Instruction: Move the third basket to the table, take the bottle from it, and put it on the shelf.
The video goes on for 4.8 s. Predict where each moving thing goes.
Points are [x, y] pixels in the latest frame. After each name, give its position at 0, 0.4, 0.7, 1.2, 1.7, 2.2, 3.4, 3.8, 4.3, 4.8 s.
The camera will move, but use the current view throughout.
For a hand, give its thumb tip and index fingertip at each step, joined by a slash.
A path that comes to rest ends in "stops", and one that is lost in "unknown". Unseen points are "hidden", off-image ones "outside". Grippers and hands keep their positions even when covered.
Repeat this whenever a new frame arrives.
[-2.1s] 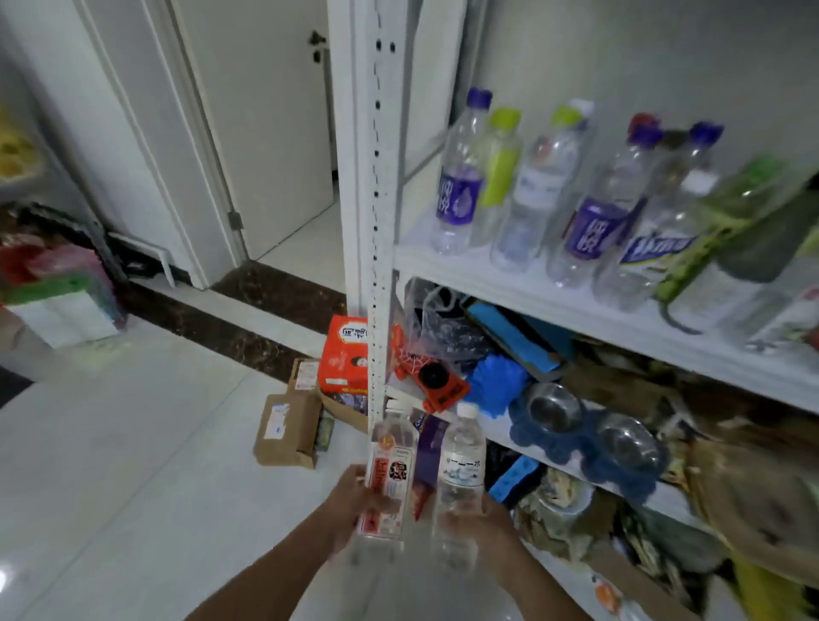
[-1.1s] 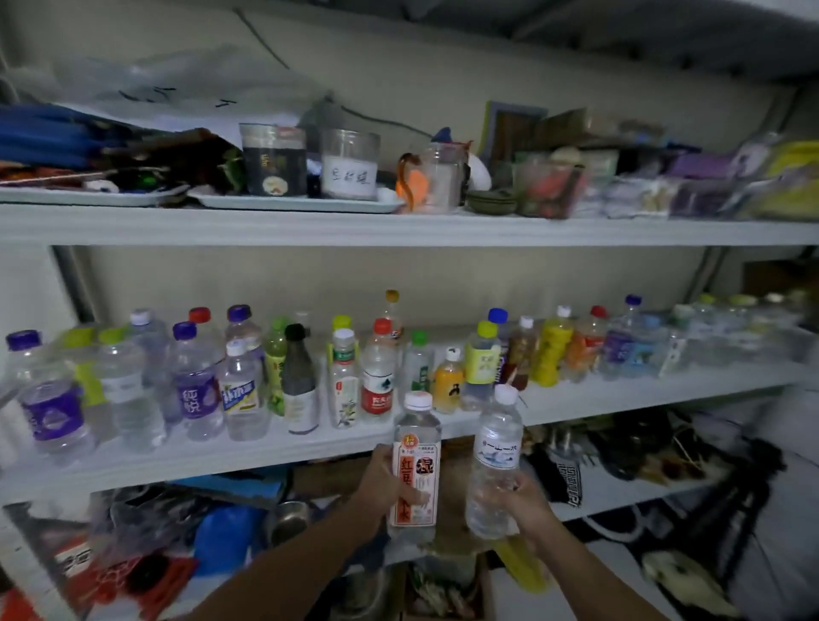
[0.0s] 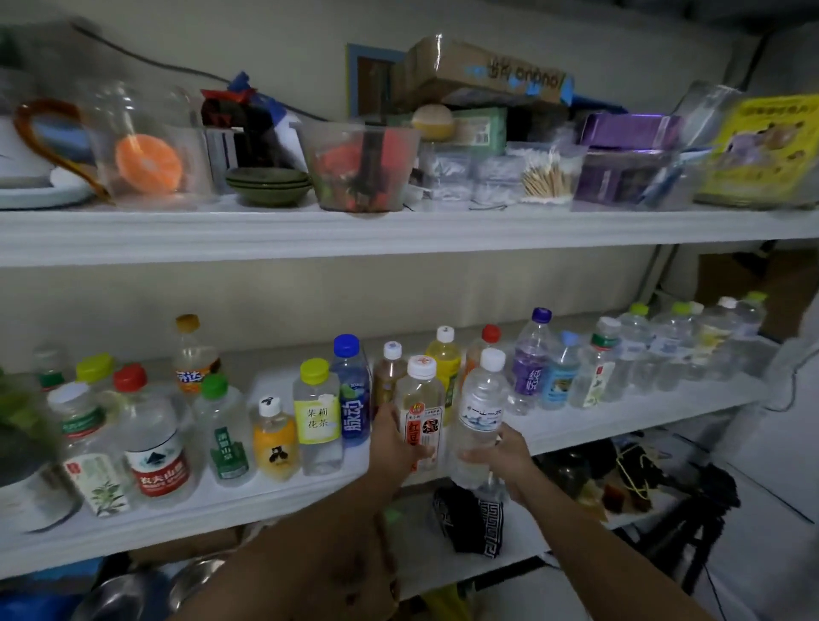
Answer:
white-capped bottle with red and white label: [420, 416] [420, 403] [419, 401] stops
clear white-capped bottle with white label: [479, 417] [467, 394] [463, 388] [460, 385] [458, 387] [456, 395] stops
left hand: [432, 453]/[407, 417] [430, 439]/[404, 402] [425, 437]/[402, 400] [417, 432]/[395, 405] [420, 436]/[383, 408] [404, 586]/[380, 515] outside outside outside outside
right hand: [459, 460]/[467, 429] [446, 441]/[449, 407] [441, 435]/[445, 400] [440, 442]/[445, 400] [439, 445]/[451, 412] [473, 564]/[495, 546] outside outside outside outside

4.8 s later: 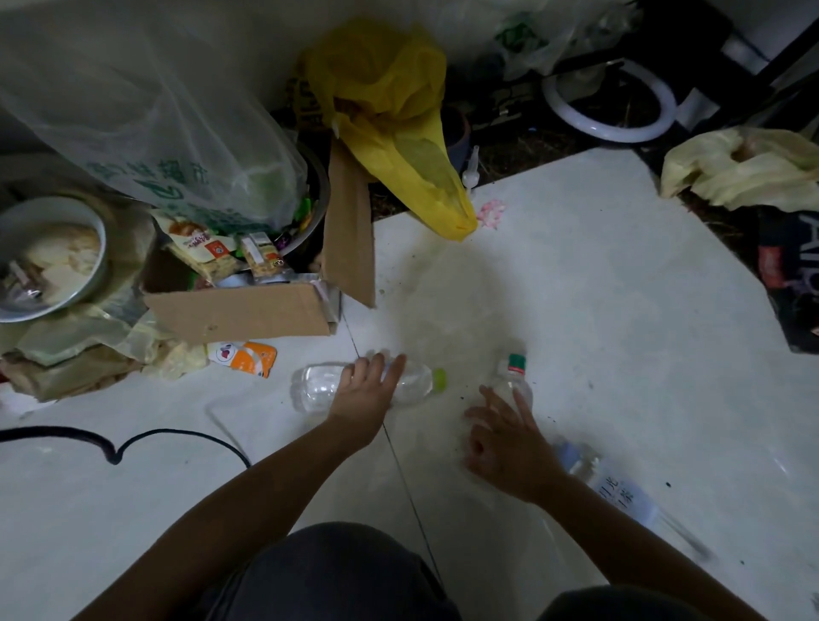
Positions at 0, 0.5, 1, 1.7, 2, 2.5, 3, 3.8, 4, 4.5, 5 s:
clear water bottle with lime-green cap: [366, 383] [396, 400] [392, 406] [386, 404] [381, 370] hidden hidden hidden hidden hidden hidden
tea bottle with green neck band and red-brown label: [508, 403] [512, 400] [534, 384] [523, 389] [548, 315] hidden hidden hidden hidden hidden hidden
left hand: [379, 417]/[394, 357] [403, 443]/[377, 377] [406, 442]/[380, 394] [406, 428]/[398, 407] [399, 397]/[388, 377] unknown
right hand: [463, 459]/[477, 453] [504, 441]/[532, 393] [508, 429]/[541, 411] [523, 419]/[507, 416] [551, 374]/[517, 364] unknown

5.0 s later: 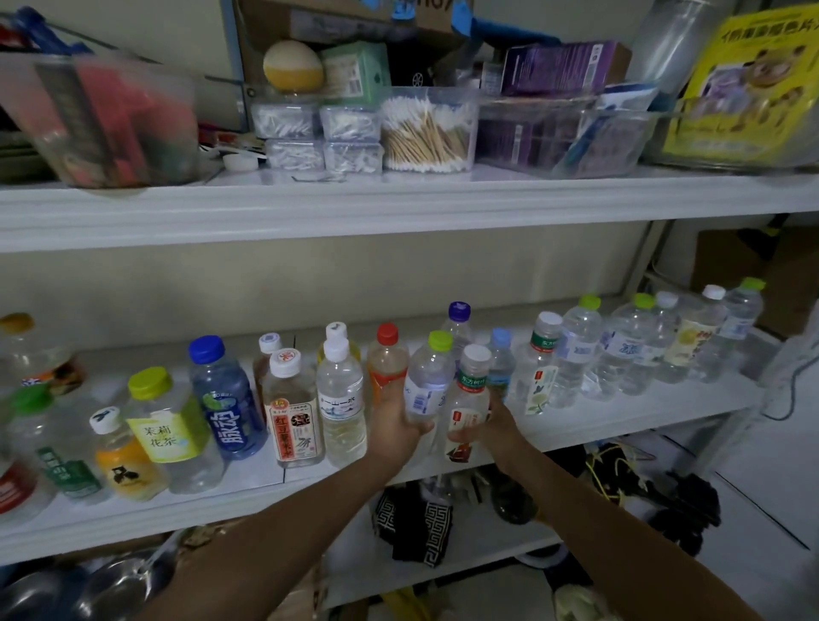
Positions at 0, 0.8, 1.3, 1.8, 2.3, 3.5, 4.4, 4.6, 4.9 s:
clear water bottle with lime-green cap: [427, 391] [417, 384] [415, 384] [411, 386] [409, 377] [404, 371] stops
tea bottle with green neck band and red-brown label: [466, 405] [460, 402] [459, 402] [459, 400] [455, 390] [455, 404] stops
left hand: [434, 424]/[419, 380] [438, 427]/[399, 385] [428, 429]/[394, 391] [413, 435]/[384, 407] [408, 424]/[385, 396] outside/[428, 569] outside outside outside
right hand: [447, 443]/[459, 398] [447, 440]/[462, 395] [446, 440]/[463, 397] [448, 448]/[464, 407] [447, 440]/[456, 411] outside outside outside outside

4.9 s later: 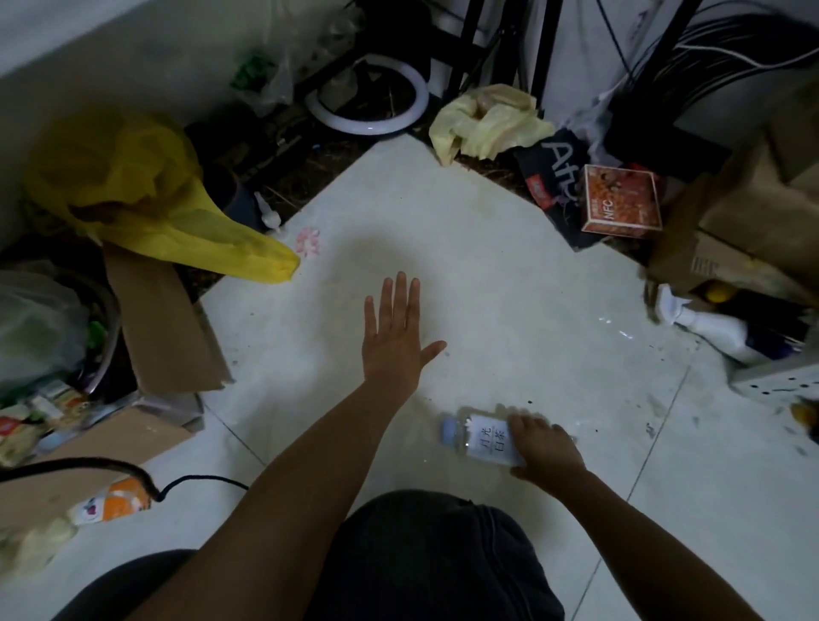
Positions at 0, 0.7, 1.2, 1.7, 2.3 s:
square bottle with light-blue cap and label: [496, 439] [502, 211] hidden hidden hidden
left hand: [442, 337]/[406, 281] [388, 159]/[335, 3] unknown
right hand: [510, 465]/[509, 415] [487, 216]/[541, 169] unknown

